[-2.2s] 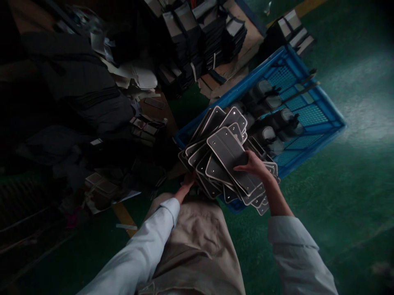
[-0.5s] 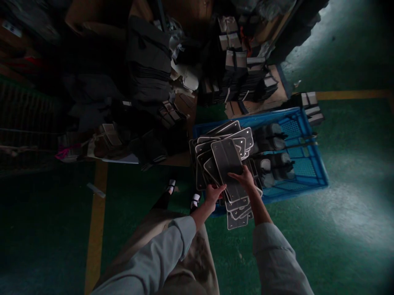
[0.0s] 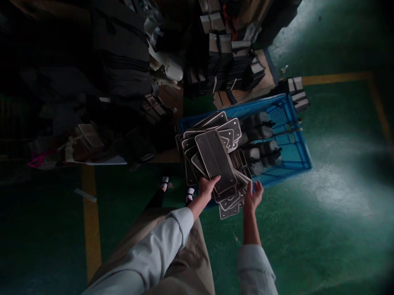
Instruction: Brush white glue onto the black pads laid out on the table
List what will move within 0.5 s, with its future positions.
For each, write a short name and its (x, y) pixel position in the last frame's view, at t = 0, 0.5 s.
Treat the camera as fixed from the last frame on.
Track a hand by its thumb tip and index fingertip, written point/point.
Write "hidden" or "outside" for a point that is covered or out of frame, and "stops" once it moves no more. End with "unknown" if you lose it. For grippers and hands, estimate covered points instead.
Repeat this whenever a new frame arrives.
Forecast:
right hand: (249, 182)/(257, 180) (246, 206)/(243, 202)

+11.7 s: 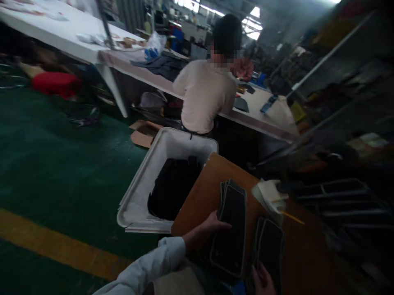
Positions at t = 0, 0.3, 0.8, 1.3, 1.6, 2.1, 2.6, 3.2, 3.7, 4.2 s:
stack of black pads: (229, 228) (239, 235) (249, 245) (250, 237) (251, 237) (261, 241) stops
black pad with pale trim: (270, 250) (282, 267) (298, 281) (301, 279) (304, 280) (334, 292) (341, 292) (319, 225) (329, 235) (325, 239)
black pad with pale trim: hidden hidden hidden hidden hidden (290, 283) (306, 289) (303, 228) (300, 222) (300, 222)
black pad with pale trim: hidden hidden hidden hidden hidden (280, 252) (283, 267) (280, 269) (278, 268) (276, 267)
left hand: (232, 229)/(230, 213) (244, 234)/(239, 223) (259, 243)/(247, 230) (261, 233)/(248, 220) (255, 235)/(247, 223) outside/(279, 280) (284, 276)/(280, 271) (281, 277)/(278, 270) stops
right hand: (256, 269)/(259, 268) (280, 289)/outside (279, 284)/(286, 286) (296, 291)/(292, 287) (302, 292)/(294, 287) outside/(319, 290) outside (330, 237)/(324, 233) (341, 251)/(334, 248) (339, 252)/(335, 246)

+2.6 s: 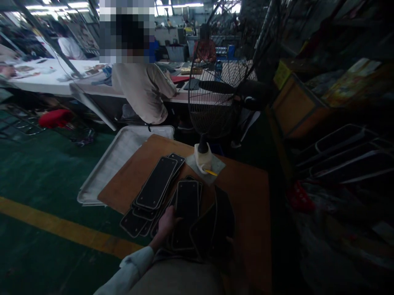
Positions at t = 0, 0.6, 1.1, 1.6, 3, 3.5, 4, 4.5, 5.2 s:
black pad with pale trim: (223, 223) (236, 172) (253, 182) (249, 187) stops
black pad with pale trim: (204, 229) (227, 180) (229, 176) stops
black pad with pale trim: (186, 213) (185, 215) (185, 215) (185, 215) (209, 220) (248, 258) (249, 250) stops
black pad with pale trim: hidden hidden hidden hidden (188, 207) (189, 216) (205, 230) (220, 237) (223, 236)
black pad with pale trim: hidden hidden hidden hidden hidden hidden (193, 207) (195, 220) (199, 224)
left hand: (178, 218)/(175, 214) (177, 220)/(175, 214) (177, 219)/(174, 215) (177, 220)/(175, 215) (177, 218)/(175, 219) (178, 219)/(176, 219) (196, 228)/(193, 225) (191, 228)/(191, 222) (170, 225)/(170, 215)
right hand: (228, 237)/(223, 234) (241, 181)/(242, 180) (256, 194)/(256, 193) (252, 194)/(256, 191) (210, 229)/(213, 222) (255, 273)/(256, 272) (248, 254)/(251, 250) (231, 247)/(234, 238) (203, 237)/(200, 227)

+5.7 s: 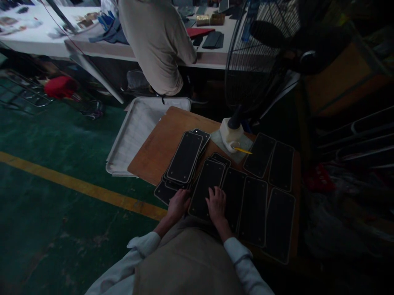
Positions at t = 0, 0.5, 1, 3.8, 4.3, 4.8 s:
stack of black pads: (183, 162) (184, 162) (182, 162) (152, 154) (146, 155) (143, 156)
black pad with pale trim: (207, 188) (202, 186) (203, 186) (204, 133) stops
black pad with pale trim: hidden hidden hidden hidden (170, 150) (185, 129)
left hand: (189, 198)/(190, 193) (179, 167)/(170, 162) (180, 167)/(179, 164) unknown
right hand: (209, 197)/(209, 188) (204, 191)/(209, 182) (204, 189)/(217, 177) (160, 146)/(163, 149) (172, 140)/(176, 141) (188, 122)/(191, 122)

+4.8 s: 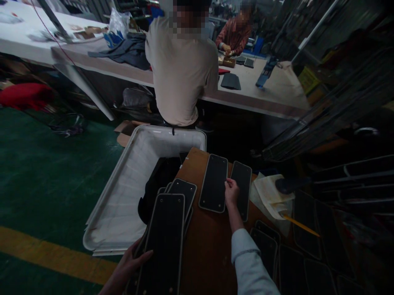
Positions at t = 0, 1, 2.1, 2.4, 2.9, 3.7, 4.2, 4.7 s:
stack of black pads: (164, 242) (165, 242) (138, 245) (131, 260) (133, 294) outside outside outside
black pad with pale trim: (265, 256) (265, 256) (265, 256) (265, 256) outside outside outside outside
left hand: (152, 248)/(154, 236) (155, 247)/(153, 231) (125, 273)/(120, 260) (116, 294)/(112, 280) outside outside outside outside
right hand: (227, 181)/(227, 179) (175, 225)/(185, 214) (200, 172)/(205, 165) (225, 240)/(231, 233) outside outside (256, 289)/outside (256, 292)/(257, 282)

